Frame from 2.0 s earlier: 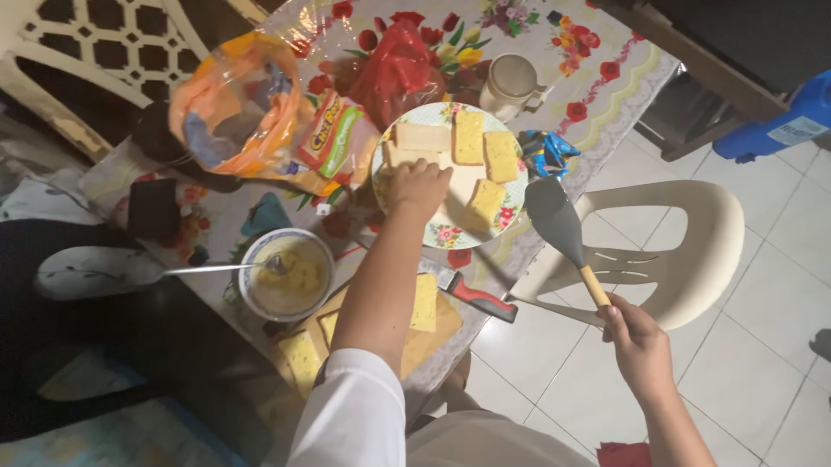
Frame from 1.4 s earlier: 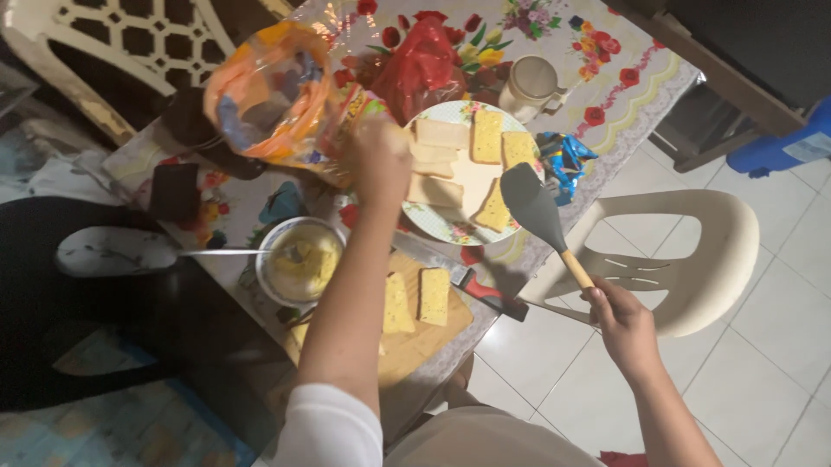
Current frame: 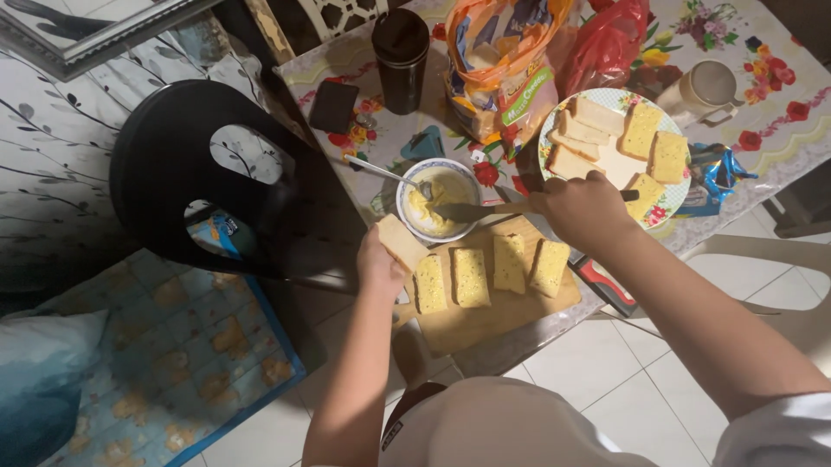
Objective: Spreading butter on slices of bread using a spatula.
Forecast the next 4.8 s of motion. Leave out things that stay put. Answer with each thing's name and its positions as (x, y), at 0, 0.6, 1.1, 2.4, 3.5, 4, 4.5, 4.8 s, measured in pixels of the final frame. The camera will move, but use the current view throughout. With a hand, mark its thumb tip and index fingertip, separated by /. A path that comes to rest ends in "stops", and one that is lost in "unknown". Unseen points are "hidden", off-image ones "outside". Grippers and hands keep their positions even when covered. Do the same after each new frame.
gray spatula with wooden handle: (500, 209) (491, 214) (515, 206) (557, 222) (553, 224) (557, 219) (550, 225) (550, 228)
half slice of bread: (403, 243) (393, 248) (425, 229) (479, 216) (465, 193) (467, 192) (457, 188) (464, 191)
left hand: (374, 226)/(387, 219) (365, 235)/(384, 227) (394, 206)/(422, 206) (419, 175)/(480, 173) (414, 182)/(464, 162) (416, 188)/(472, 170) (415, 191)/(460, 169) (417, 190)/(465, 168)
right hand: (555, 209)/(538, 203) (534, 208)/(529, 205) (572, 223)/(567, 207) (623, 239)/(614, 227) (614, 250)/(604, 241) (614, 244)/(610, 233) (608, 256)/(598, 237) (603, 258)/(597, 244)

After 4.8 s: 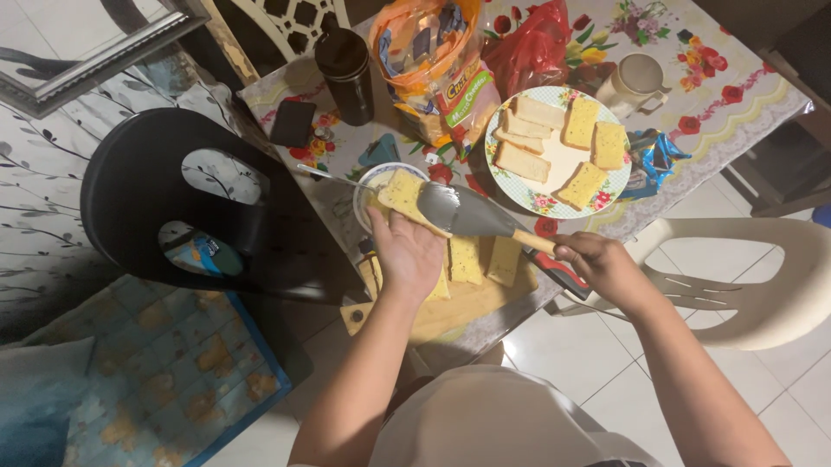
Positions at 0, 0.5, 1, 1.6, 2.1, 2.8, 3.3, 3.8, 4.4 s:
gray spatula with wooden handle: (505, 230) (509, 220) (495, 235) (500, 239) (506, 234) (518, 247) (531, 239) (492, 214) (441, 206)
half slice of bread: (414, 202) (413, 211) (404, 206) (409, 210) (415, 214) (417, 211) (410, 212) (351, 225) (362, 246)
left hand: (369, 206)/(413, 181) (369, 211)/(409, 191) (364, 209)/(402, 181) (371, 208)/(407, 184) (377, 209)/(413, 188) (380, 201)/(417, 184) (367, 200)/(404, 183) (310, 222)/(339, 198) (324, 233)/(358, 221)
right hand: (556, 254)/(551, 241) (562, 244)/(558, 231) (545, 259)/(542, 249) (551, 260)/(538, 258) (555, 253)/(552, 248) (573, 260)/(572, 255) (589, 254)/(586, 246) (542, 230)/(538, 216) (474, 208)/(473, 204)

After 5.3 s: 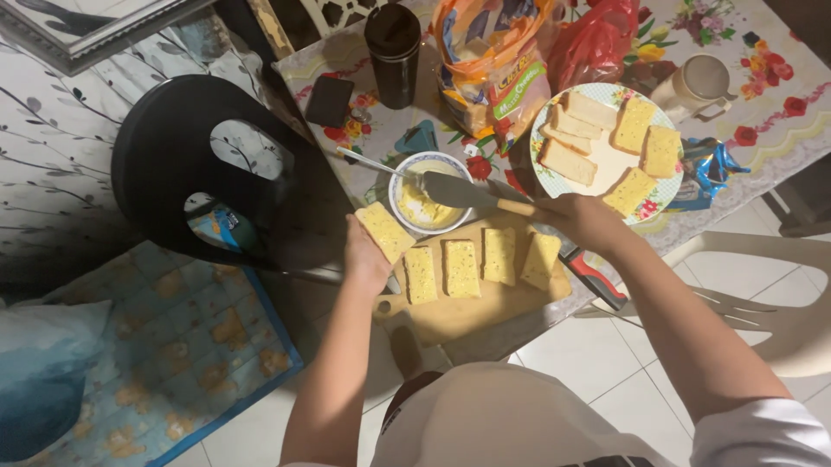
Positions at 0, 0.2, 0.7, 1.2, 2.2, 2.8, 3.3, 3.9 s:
gray spatula with wooden handle: (493, 201) (483, 208) (474, 199) (475, 211) (521, 220) (553, 212) (548, 220) (557, 191)
half slice of bread: (384, 232) (382, 233) (389, 235) (390, 236) (437, 218) (442, 206) (476, 216) (492, 232)
left hand: (350, 216)/(385, 206) (349, 216)/(384, 207) (352, 218)/(386, 210) (354, 218)/(390, 213) (400, 183)/(444, 192) (400, 176)/(442, 175) (405, 182)/(473, 186) (423, 192)/(493, 202)
right hand: (540, 218)/(534, 206) (525, 225)/(519, 204) (512, 195)/(498, 189) (513, 214)/(509, 213) (581, 238)/(571, 215) (618, 236)/(614, 215) (613, 235)/(608, 219) (620, 217)/(613, 194)

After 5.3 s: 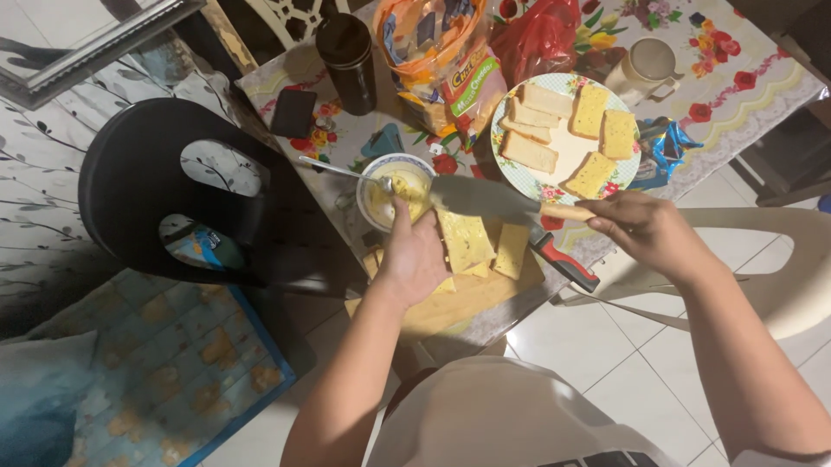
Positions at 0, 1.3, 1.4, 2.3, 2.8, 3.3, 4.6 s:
gray spatula with wooden handle: (531, 206) (518, 218) (521, 214) (530, 195) (523, 192) (529, 199) (541, 231)
half slice of bread: (464, 236) (424, 193) (428, 196) (467, 222) stops
left hand: (396, 194)/(465, 198) (378, 202)/(417, 174) (380, 202)/(421, 175) (395, 202)/(460, 189) (406, 203)/(471, 195) (404, 202)/(466, 189) (401, 200)/(475, 202)
right hand: (591, 226)/(583, 203) (576, 251)/(572, 227) (576, 245)/(574, 222) (587, 226)/(585, 203) (580, 221)/(580, 197) (581, 232)/(579, 210) (604, 257)/(597, 233)

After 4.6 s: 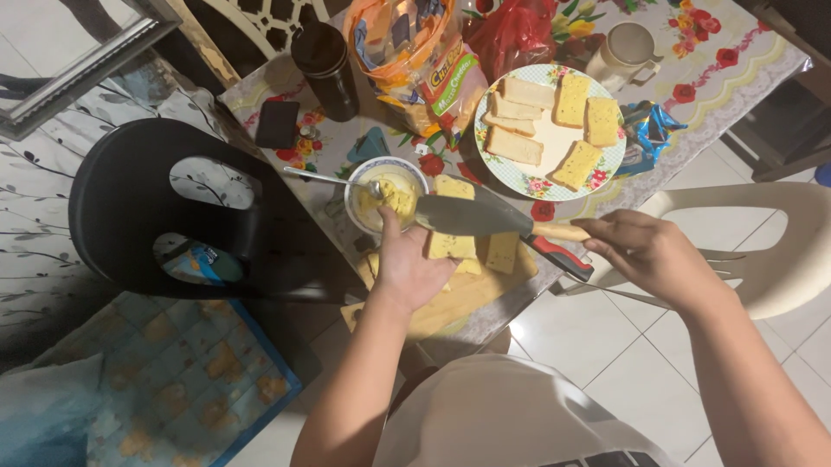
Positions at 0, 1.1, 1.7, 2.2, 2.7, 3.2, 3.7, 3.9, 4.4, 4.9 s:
gray spatula with wooden handle: (523, 226) (542, 208) (527, 205) (577, 192) (620, 183) (654, 177) (657, 174) (667, 173) (680, 195) (669, 199)
half slice of bread: (453, 218) (450, 233) (456, 220) (417, 234) (428, 257) (454, 234) (476, 228) (507, 208) (500, 188) (510, 172)
left hand: (383, 203)/(457, 200) (381, 203)/(448, 190) (386, 204)/(444, 187) (362, 220)/(406, 213) (378, 235)/(413, 233) (405, 217)/(437, 213) (425, 216)/(459, 215) (464, 181)/(493, 194) (490, 137)/(498, 180) (517, 118)/(491, 140)
right hand: (588, 248)/(579, 224) (610, 234)/(602, 213) (583, 233)/(583, 213) (622, 232)/(620, 214) (655, 227)/(652, 216) (680, 223)/(678, 212) (685, 219)/(680, 209) (697, 218)/(691, 207) (714, 238)/(704, 225) (706, 241)/(699, 227)

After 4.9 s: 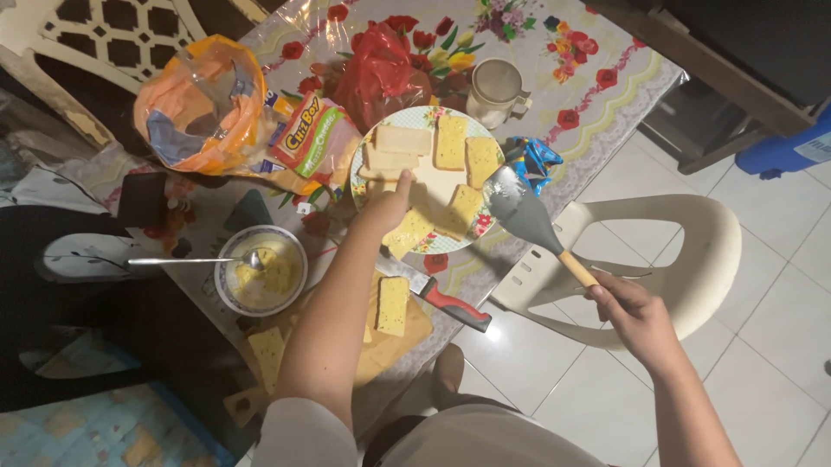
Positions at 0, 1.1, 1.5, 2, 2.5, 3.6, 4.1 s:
gray spatula with wooden handle: (557, 248) (527, 262) (494, 261) (421, 292) (424, 298) (377, 272) (379, 287)
half slice of bread: (384, 189) (408, 199) (381, 197) (325, 311) (289, 317) (270, 346) (254, 379)
left hand: (409, 173)/(395, 191) (397, 214)/(393, 195) (377, 205)/(377, 188) (329, 275)/(349, 260) (290, 289)/(318, 273) (275, 322)/(298, 302) (259, 332)/(286, 312)
right hand: (594, 291)/(589, 273) (565, 302)/(559, 287) (534, 299)/(530, 286) (465, 318)/(455, 303) (470, 320)/(464, 305) (436, 286)/(430, 265) (433, 295)/(436, 292)

